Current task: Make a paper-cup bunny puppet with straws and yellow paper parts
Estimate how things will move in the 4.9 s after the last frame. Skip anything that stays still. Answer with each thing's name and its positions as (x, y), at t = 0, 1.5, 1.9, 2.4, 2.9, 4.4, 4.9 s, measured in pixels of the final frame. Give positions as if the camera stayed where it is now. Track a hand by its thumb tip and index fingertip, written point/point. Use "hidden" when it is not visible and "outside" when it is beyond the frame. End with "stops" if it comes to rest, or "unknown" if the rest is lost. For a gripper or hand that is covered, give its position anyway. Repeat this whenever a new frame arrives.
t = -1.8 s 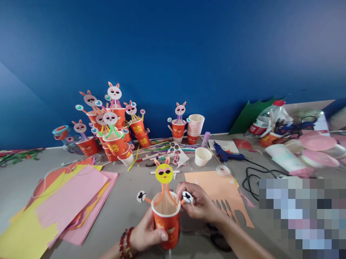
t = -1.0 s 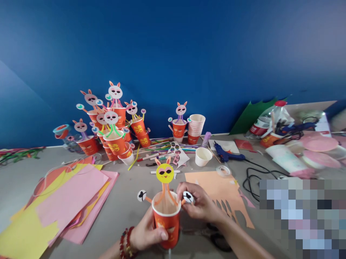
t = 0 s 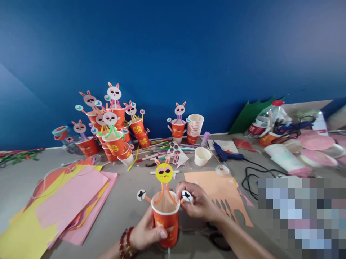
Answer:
red cup bunny puppet with yellow face: (165, 210) (165, 207) (165, 207) (162, 202) (162, 202) (162, 162) (164, 161)
left hand: (164, 234)/(176, 207) (162, 229)/(174, 199) (162, 227)/(173, 197) (163, 222)/(164, 190) (162, 225)/(166, 190) (168, 180)/(160, 154) (164, 183)/(160, 161)
right hand: (179, 204)/(179, 203) (180, 202)/(178, 200) (181, 204)/(178, 201) (177, 213)/(170, 187) (173, 214)/(168, 197) (166, 206)/(166, 208) (169, 210)/(164, 205)

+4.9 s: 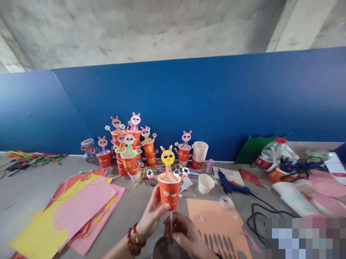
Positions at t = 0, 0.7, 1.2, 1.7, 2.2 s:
red cup bunny puppet with yellow face: (169, 183) (171, 186) (171, 187) (145, 189) (91, 179)
left hand: (168, 204)/(165, 182) (169, 206)/(168, 186) (169, 206)/(169, 189) (141, 212)/(140, 187) (95, 193)/(90, 183)
right hand: (170, 233)/(166, 227) (173, 218)/(174, 231) (172, 220)/(173, 226) (170, 224)/(170, 225) (167, 223)/(168, 230)

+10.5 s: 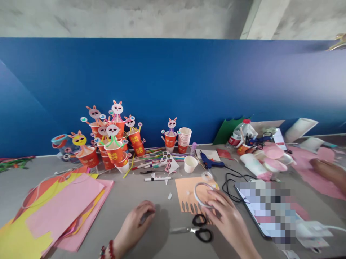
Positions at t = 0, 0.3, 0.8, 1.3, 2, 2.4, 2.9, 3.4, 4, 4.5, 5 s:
large thin tape roll: (205, 195) (211, 199) (212, 201) stops
small white paper scrap: (170, 196) (170, 196) (170, 196) (170, 196) (164, 195) (157, 191) (148, 184) (144, 188) (144, 185) (145, 188) hidden
left hand: (154, 213)/(156, 215) (160, 216)/(165, 213) (168, 197)/(171, 199) (165, 184)/(167, 184) (163, 197)/(164, 197) (164, 197)/(165, 200) (150, 185)/(149, 186) (146, 186)/(147, 185) (148, 185)/(150, 185) (147, 180)/(151, 187) (143, 179)/(142, 181)
right hand: (205, 206)/(207, 208) (204, 207)/(203, 201) (193, 193)/(189, 196) (180, 193)/(177, 195) (172, 199)/(169, 200) (170, 198)/(168, 199) (157, 176)/(157, 177) (153, 177)/(153, 173) (155, 177)/(155, 176) (152, 181)/(151, 183) (143, 181)/(142, 177)

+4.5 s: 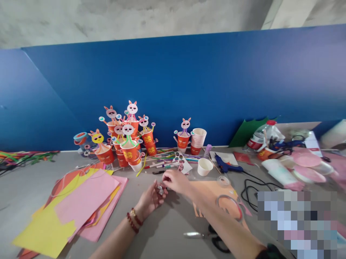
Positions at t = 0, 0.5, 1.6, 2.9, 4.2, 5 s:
red paper cup with gold print: hidden hidden hidden hidden (198, 136) (205, 126)
left hand: (160, 180)/(164, 187) (156, 179)/(155, 181) (146, 170)/(144, 180) (120, 136)/(124, 137) (188, 229)/(190, 231) (182, 218)/(186, 205)
right hand: (165, 182)/(163, 183) (156, 181)/(155, 177) (178, 192)/(175, 184) (185, 199)/(180, 194) (200, 138)/(200, 135) (211, 133)/(208, 135)

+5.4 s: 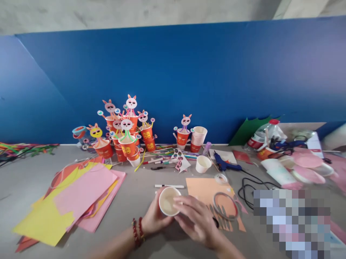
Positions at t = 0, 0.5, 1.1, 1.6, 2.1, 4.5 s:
red paper cup with gold print: (170, 202) (165, 197) (154, 187) (154, 186) (163, 203) (182, 201)
black-handled scissors: (215, 224) (215, 224) (201, 231) (194, 220) (177, 209) (184, 223)
left hand: (173, 216)/(169, 190) (165, 196)/(166, 183) (155, 184)/(160, 187) (153, 184)/(161, 185) (158, 207)/(171, 199) (100, 219)/(99, 201)
right hand: (179, 217)/(171, 207) (170, 215)/(174, 182) (198, 231)/(192, 217) (192, 218)/(192, 220) (174, 191)/(175, 196) (186, 195)/(176, 192)

